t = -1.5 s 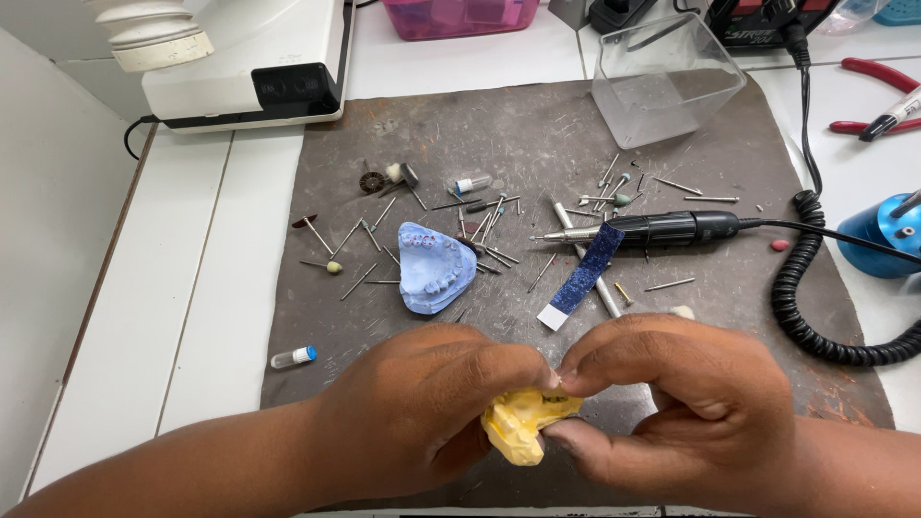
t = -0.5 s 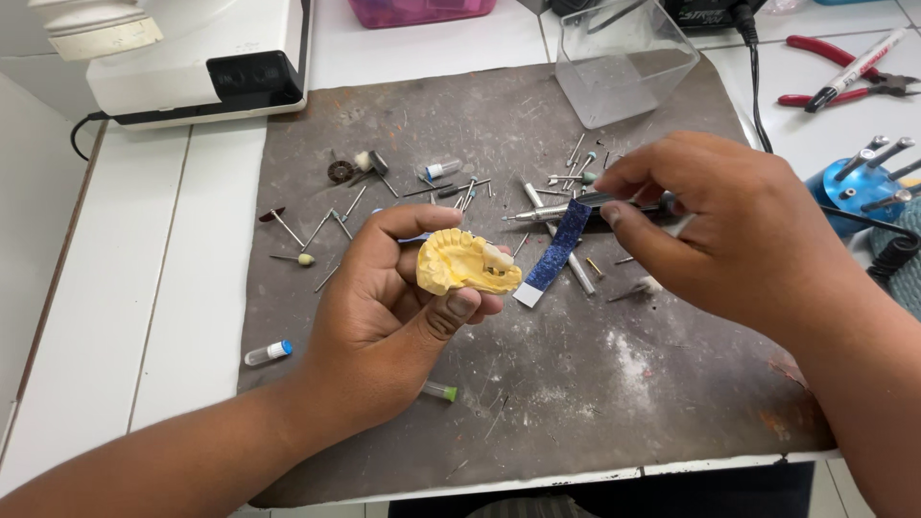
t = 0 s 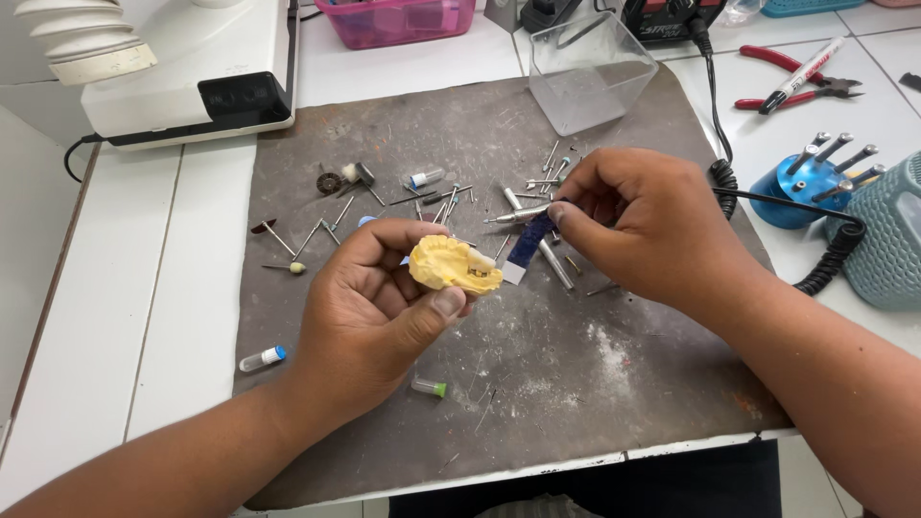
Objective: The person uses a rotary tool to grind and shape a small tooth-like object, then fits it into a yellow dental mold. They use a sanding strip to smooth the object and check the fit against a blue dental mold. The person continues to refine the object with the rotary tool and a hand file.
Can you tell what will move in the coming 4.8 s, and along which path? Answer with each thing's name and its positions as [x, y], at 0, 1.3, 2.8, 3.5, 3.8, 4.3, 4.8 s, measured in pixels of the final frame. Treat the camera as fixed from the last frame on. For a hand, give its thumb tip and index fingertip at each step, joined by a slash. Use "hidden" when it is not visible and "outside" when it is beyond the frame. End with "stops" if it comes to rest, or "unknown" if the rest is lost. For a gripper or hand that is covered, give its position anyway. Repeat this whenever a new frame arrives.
yellow dental mold: [449, 266] [489, 335] [409, 264] [427, 283] [439, 291] stops
blue dental mold: [368, 223] [368, 223] [410, 299] [577, 168] [583, 187] [536, 318] [501, 333]
blue and red paper strip: [527, 248] [536, 310] [464, 209] [482, 239] [497, 247] stops
small tooth-like dental piece: [481, 260] [519, 329] [443, 246] [461, 268] [475, 278] stops
left hand: [451, 294]/[443, 239] [485, 370]/[492, 302] [426, 293]/[385, 230] [443, 315]/[414, 248] [451, 323]/[426, 254] [450, 329]/[425, 257] [450, 334]/[422, 256]
right hand: [560, 214]/[569, 206] [558, 315]/[564, 300] [430, 327]/[417, 261] [597, 189]/[568, 127] [635, 156]/[567, 153] [556, 383]/[510, 276] [539, 412]/[494, 300]

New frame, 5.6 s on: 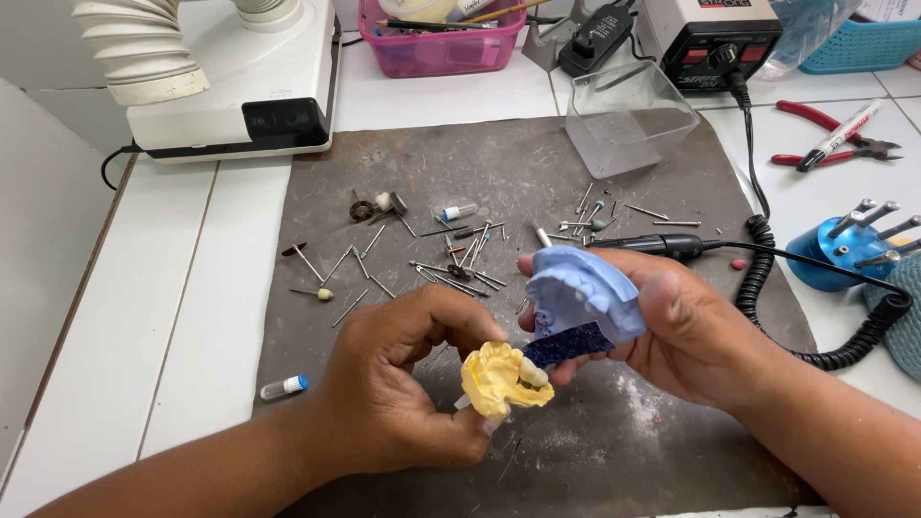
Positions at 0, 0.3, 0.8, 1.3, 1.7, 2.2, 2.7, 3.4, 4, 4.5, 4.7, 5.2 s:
yellow dental mold: [499, 380] [498, 366] [500, 363] [498, 362] [507, 382] [502, 374] [505, 378] [514, 376] [521, 382] [512, 368] [510, 366] [536, 392]
blue dental mold: [583, 295] [575, 314] [572, 332] [562, 351] [572, 341] [567, 353] [559, 357] [558, 357] [559, 353] [550, 342] [542, 332] [528, 341]
blue and red paper strip: [563, 345] [547, 350] [528, 346] [470, 383] [533, 361] [522, 367] [472, 391] [478, 380] [477, 381] [466, 376] [459, 367] [464, 401]
small tooth-like dental piece: [532, 373] [526, 360] [524, 354] hidden hidden hidden hidden hidden hidden hidden hidden hidden
left hand: [496, 421]/[494, 339] [497, 403]/[494, 332] [497, 399]/[489, 323] [497, 399]/[489, 324] [501, 416]/[497, 347] [496, 413]/[492, 334] [501, 405]/[495, 335] [507, 400]/[492, 346] [508, 405]/[501, 351] [504, 392]/[482, 334] [501, 395]/[479, 336] [518, 457]/[500, 296]
right hand: [675, 278]/[536, 271] [668, 332]/[533, 274] [644, 375]/[536, 285] [627, 418]/[528, 294] [643, 379]/[533, 290] [647, 395]/[531, 299] [628, 416]/[527, 302] [630, 433]/[528, 295] [632, 420]/[533, 292] [608, 410]/[531, 286] [573, 404]/[528, 285] [567, 424]/[536, 302]

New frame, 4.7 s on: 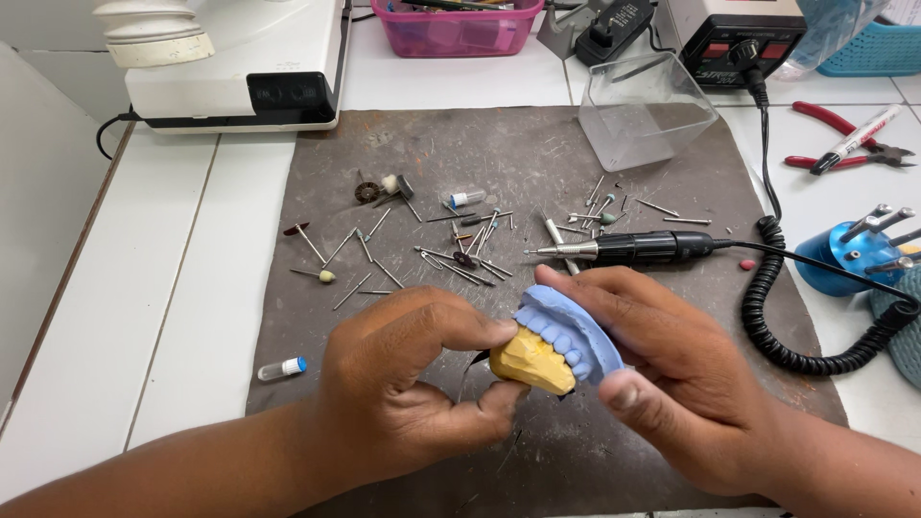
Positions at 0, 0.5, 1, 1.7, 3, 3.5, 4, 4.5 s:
yellow dental mold: [531, 363] [558, 391] [551, 394] [558, 324] [573, 334] [569, 325] [580, 346] [587, 349]
blue dental mold: [568, 329] [552, 338] [538, 347] [515, 306] [526, 345] [524, 341] [536, 358] [544, 363]
blue and red paper strip: [478, 361] [481, 397] [506, 429] [531, 353] [598, 385] [595, 372] [601, 401] [609, 405]
left hand: [519, 392]/[502, 330] [537, 457]/[529, 290] [537, 438]/[525, 298] [576, 374]/[555, 247] [532, 421]/[543, 270] [523, 418]/[531, 276] [540, 428]/[556, 287] [544, 438]/[569, 285]
right hand: [604, 407]/[551, 279] [588, 426]/[558, 297] [570, 446]/[554, 307] [590, 369]/[565, 269] [579, 415]/[584, 292] [578, 412]/[581, 293] [578, 423]/[591, 313] [585, 435]/[599, 312]

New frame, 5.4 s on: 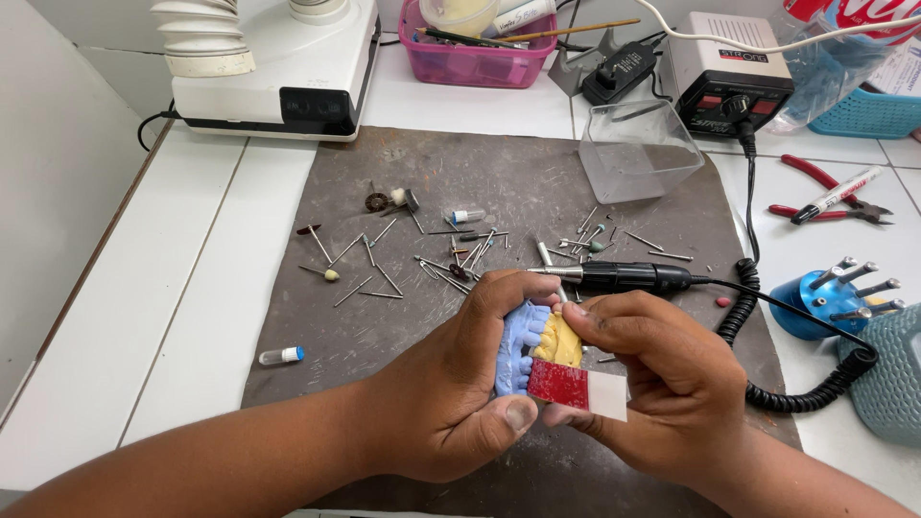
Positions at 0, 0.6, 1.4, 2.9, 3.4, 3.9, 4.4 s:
yellow dental mold: [558, 342] [558, 356] [561, 356] [524, 365] [552, 365] stops
blue dental mold: [518, 348] [518, 354] [503, 356] [464, 277] [446, 329] [482, 342] hidden
blue and red paper strip: [573, 388] [570, 408] [562, 404] [508, 306] [505, 290] stops
black rotary tool handpiece: [619, 276] [619, 276] [619, 276] [619, 276] [586, 277] [586, 254] [611, 188]
left hand: [526, 403]/[541, 282] [510, 414]/[553, 306] [515, 415]/[542, 292] [517, 318]/[479, 246] [433, 388]/[438, 292] [480, 349]/[493, 319] [486, 337]/[499, 321]
right hand: [557, 415]/[571, 313] [544, 417]/[572, 330] [551, 406]/[569, 328] [533, 347]/[519, 325] [601, 299]/[596, 275] [607, 306]/[599, 265] [664, 268]/[649, 248]

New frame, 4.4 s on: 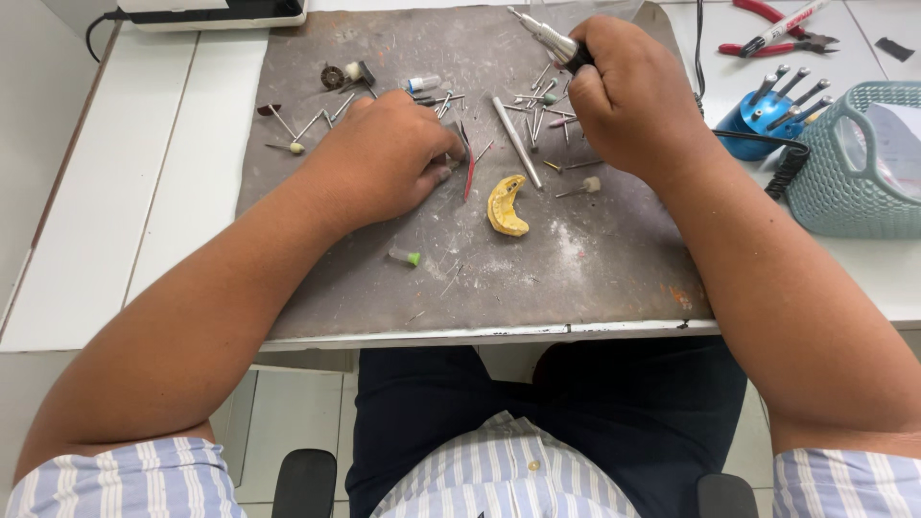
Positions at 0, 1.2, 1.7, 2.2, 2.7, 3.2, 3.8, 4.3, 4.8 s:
small tooth-like dental piece: hidden [470, 128] [482, 149] [490, 158] [489, 162] stops
black rotary tool handpiece: [567, 50] [514, 58] [522, 88] [522, 92] [521, 101] [516, 104] [515, 107] stops
left hand: [439, 172]/[452, 159] [462, 135]/[476, 111] [472, 153]/[483, 140] [475, 166]/[489, 150] [476, 165]/[489, 151] [473, 166]/[485, 158] stops
right hand: [592, 72]/[580, 60] [519, 136]/[515, 100] [497, 179]/[550, 151] [494, 179]/[556, 158] [494, 185]/[559, 163] [490, 185]/[550, 166] stops

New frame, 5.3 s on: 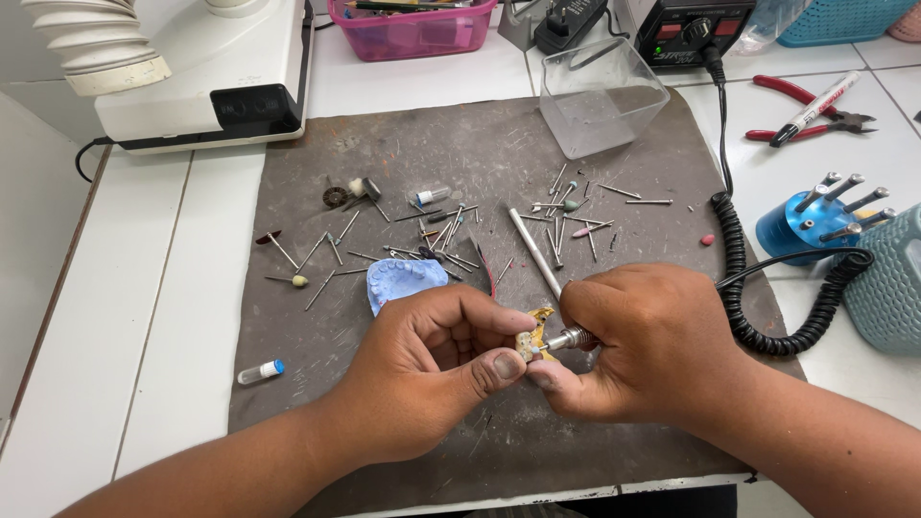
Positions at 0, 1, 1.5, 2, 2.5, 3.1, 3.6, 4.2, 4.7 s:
left hand: [512, 362]/[526, 337] [511, 362]/[511, 346] [512, 363]/[509, 346] [512, 363]/[509, 346] [512, 362]/[509, 346] [505, 358]/[506, 339] [506, 360]/[513, 338] [507, 358]/[523, 334] [506, 360]/[521, 339]

